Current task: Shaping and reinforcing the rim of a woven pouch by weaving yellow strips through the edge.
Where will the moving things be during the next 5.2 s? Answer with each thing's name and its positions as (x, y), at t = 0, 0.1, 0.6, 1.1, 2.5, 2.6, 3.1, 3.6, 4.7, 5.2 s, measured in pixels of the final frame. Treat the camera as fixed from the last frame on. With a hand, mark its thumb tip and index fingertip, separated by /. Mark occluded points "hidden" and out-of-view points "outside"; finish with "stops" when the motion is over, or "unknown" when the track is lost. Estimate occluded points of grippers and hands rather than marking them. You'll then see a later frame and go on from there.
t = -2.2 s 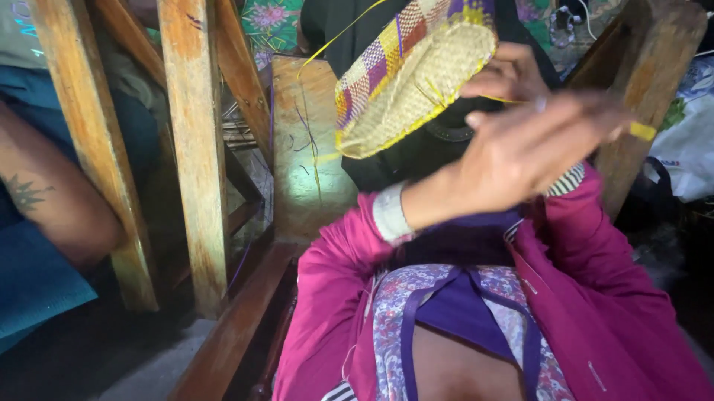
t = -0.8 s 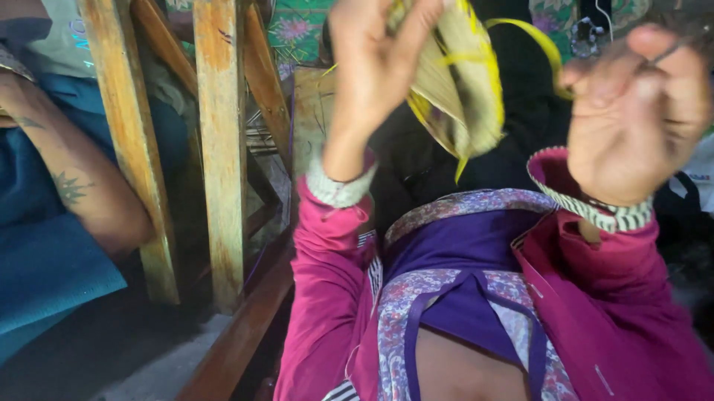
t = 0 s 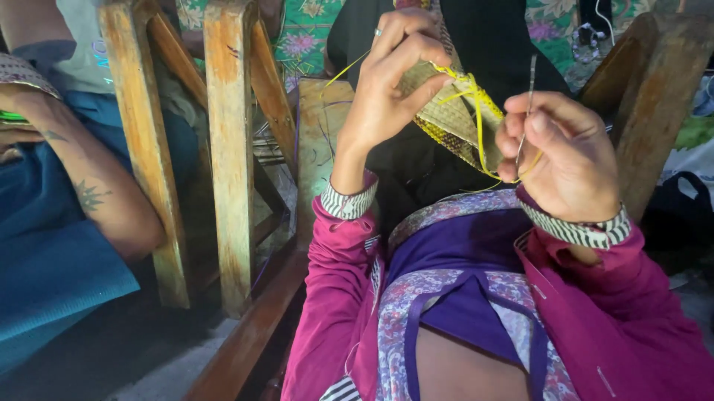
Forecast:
long metal needle: (528, 106) (511, 103) (511, 103) (510, 103) hidden hidden hidden hidden hidden hidden
yellow weaving strip: (482, 139) (476, 134) (477, 118) (479, 128) (462, 120) (462, 120) (468, 116) (470, 115) (470, 112) (460, 102)
left hand: (450, 86)/(445, 65) (447, 90)/(445, 66) (451, 89)/(445, 73) (442, 82)/(446, 70) (443, 100)/(445, 92) (444, 99)/(447, 90) (450, 98)/(453, 90) (450, 98)/(456, 84) (443, 92)/(449, 81) (444, 99)/(452, 86)
right hand: (531, 124)/(516, 107) (514, 122)/(502, 108) (483, 123)/(485, 110) (508, 133)/(505, 128) (477, 136)/(476, 123) (477, 135)/(476, 122) (482, 132)/(481, 121) (487, 133)/(483, 125) (482, 122)/(480, 116) (469, 115)/(470, 102)

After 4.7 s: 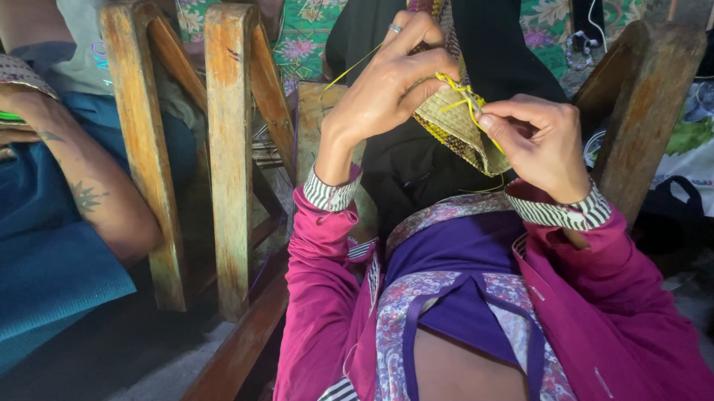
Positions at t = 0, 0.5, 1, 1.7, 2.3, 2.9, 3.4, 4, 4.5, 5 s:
yellow weaving strip: (472, 111) (462, 102) (467, 111) (475, 104) (481, 130) (484, 96) (480, 83) (470, 75) (480, 66) (471, 72)
left hand: (446, 90)/(452, 79) (447, 97)/(455, 84) (432, 99)/(445, 80) (438, 84)/(451, 75) (453, 80)/(460, 72) (455, 68)/(472, 52) (444, 61)/(460, 48) (453, 53)/(462, 48) (452, 61)/(454, 56) (450, 72)/(447, 66)
right hand: (485, 121)/(482, 115) (471, 114)/(473, 102) (473, 129)/(473, 113) (491, 123)/(481, 115) (496, 118)/(484, 113) (483, 123)/(492, 100) (491, 113)/(493, 98) (483, 100)/(481, 85) (491, 99)/(479, 68) (484, 99)/(473, 77)

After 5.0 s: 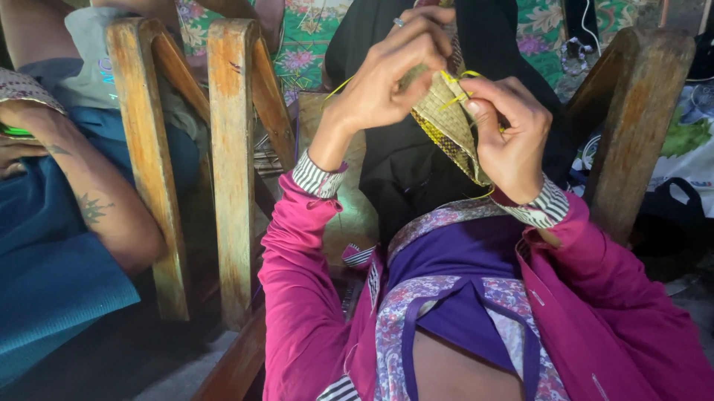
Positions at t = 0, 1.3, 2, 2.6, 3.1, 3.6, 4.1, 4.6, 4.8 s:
checkered woven pouch: (446, 106) (470, 115) (476, 117) (486, 116) (460, 105) (451, 103) (454, 100) (450, 102) (459, 103)
long metal needle: hidden hidden (497, 85) hidden hidden (544, 6) (547, 9) (547, 23) (554, 13)
yellow weaving strip: (462, 80) (479, 91) (501, 104) (520, 87) (474, 95) (481, 74) (485, 76) (477, 83) (490, 81)
left hand: (441, 80)/(437, 74) (475, 73)/(473, 56) (490, 118)/(486, 96) (475, 124)/(479, 107) (514, 133)/(465, 98) (488, 129)/(460, 119) (453, 116)/(446, 100) (454, 115)/(433, 95) (456, 117)/(441, 90)
right hand: (475, 106)/(464, 85) (489, 96)/(486, 82) (505, 81)/(500, 63) outside (501, 58)/(494, 52) (540, 11)/(530, 12) (550, 10)/(537, 16) (549, 25)/(539, 28) (556, 14)/(547, 20)

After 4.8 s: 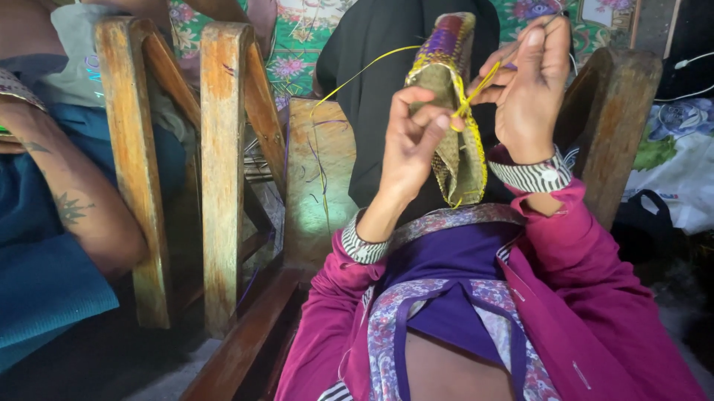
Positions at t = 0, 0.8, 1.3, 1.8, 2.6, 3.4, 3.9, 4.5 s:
checkered woven pouch: (448, 109) (453, 105) (432, 86) (447, 113) (444, 113) (448, 115) (456, 110) (462, 110)
long metal needle: (538, 29) (510, 33) (490, 36) (537, 28) (538, 33) (545, 42) (557, 60) (571, 81)
yellow weaving strip: (477, 89) (483, 80) (446, 85) (470, 84) (473, 97) (496, 111) (510, 100) (499, 120)
left hand: (445, 122)/(431, 96) (474, 139)/(464, 137) (426, 100)/(412, 103) (433, 100)/(423, 89) (438, 109)/(436, 116) (482, 140)/(466, 148) (479, 140)/(472, 137) (480, 131)/(481, 108)
right hand: (539, 30)/(531, 35) outside (496, 42)/(481, 44) (535, 41)/(517, 51) (522, 52)/(510, 58) (536, 63)/(525, 68) (571, 77)/(564, 69) (536, 92)/(561, 83)

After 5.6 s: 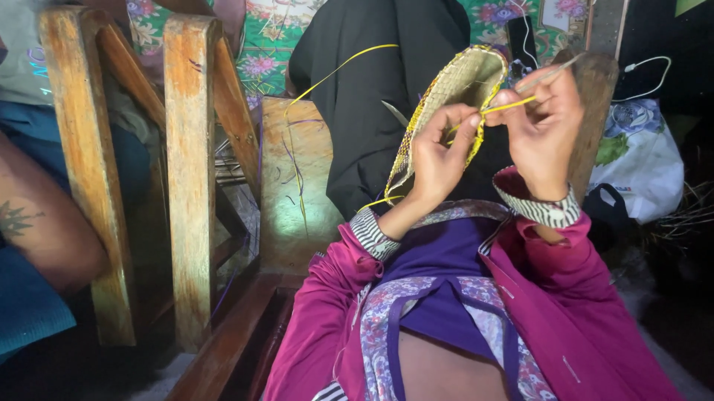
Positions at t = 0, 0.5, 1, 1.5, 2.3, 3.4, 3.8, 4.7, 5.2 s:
checkered woven pouch: (450, 111) (454, 116) (470, 85) (445, 30) (424, 40) (436, 106) (417, 105) (403, 109) (397, 106)
long metal needle: (552, 74) hidden hidden hidden hidden hidden hidden hidden (391, 98)
small knife with curved handle: (396, 114) (396, 114) (396, 114) (396, 114) hidden (478, 91) (464, 92) (446, 106) (448, 97)
yellow weaving strip: (504, 107) (473, 131) hidden hidden hidden hidden hidden (420, 135) hidden
left hand: (475, 124)/(474, 115) (470, 143)/(461, 122) (411, 154)/(419, 149) (432, 109)/(439, 103) (407, 94)/(415, 89) (438, 180)/(440, 172) (409, 127)/(424, 115) (392, 90)/(415, 91) (413, 100)/(411, 99)
right hand: (505, 97)/(525, 89) (507, 84)/(523, 60) (540, 15)/(543, 14) outside (414, 170)/(415, 159) (457, 71)/(464, 68) (442, 90)/(445, 78) (428, 109)/(434, 93) (416, 109)/(420, 87)

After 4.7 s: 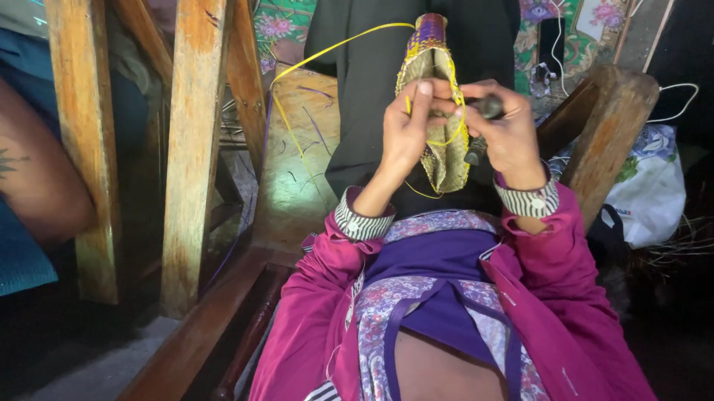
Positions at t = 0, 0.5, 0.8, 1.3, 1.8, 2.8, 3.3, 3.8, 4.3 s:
checkered woven pouch: (433, 106) (427, 102) (430, 101) (436, 99) (444, 100) (439, 99) (432, 96) (431, 74) (436, 97)
long metal needle: hidden (424, 93) (432, 88) (445, 100) (447, 96) (452, 87) hidden hidden hidden
small knife with curved handle: (486, 111) (489, 101) (505, 115) (506, 115) (515, 118) (490, 143) (468, 133) stops
yellow weaving strip: (446, 136) hidden hidden hidden (425, 131) (465, 123) (447, 117) stops
left hand: (427, 84)/(449, 89) (447, 98)/(444, 97) (446, 105)/(446, 108) (460, 118)/(459, 115) (420, 100)/(446, 91) (457, 115)/(456, 108) (444, 114)/(439, 131) (453, 132)/(445, 152) (441, 109)/(438, 92)
right hand: (458, 110)/(468, 94) (445, 108)/(453, 86) (480, 126)/(481, 99) (504, 126)/(509, 95) (502, 137)/(516, 91) (488, 173)/(486, 136) (471, 167)/(462, 134) (452, 159)/(446, 124) (467, 171)/(462, 134)

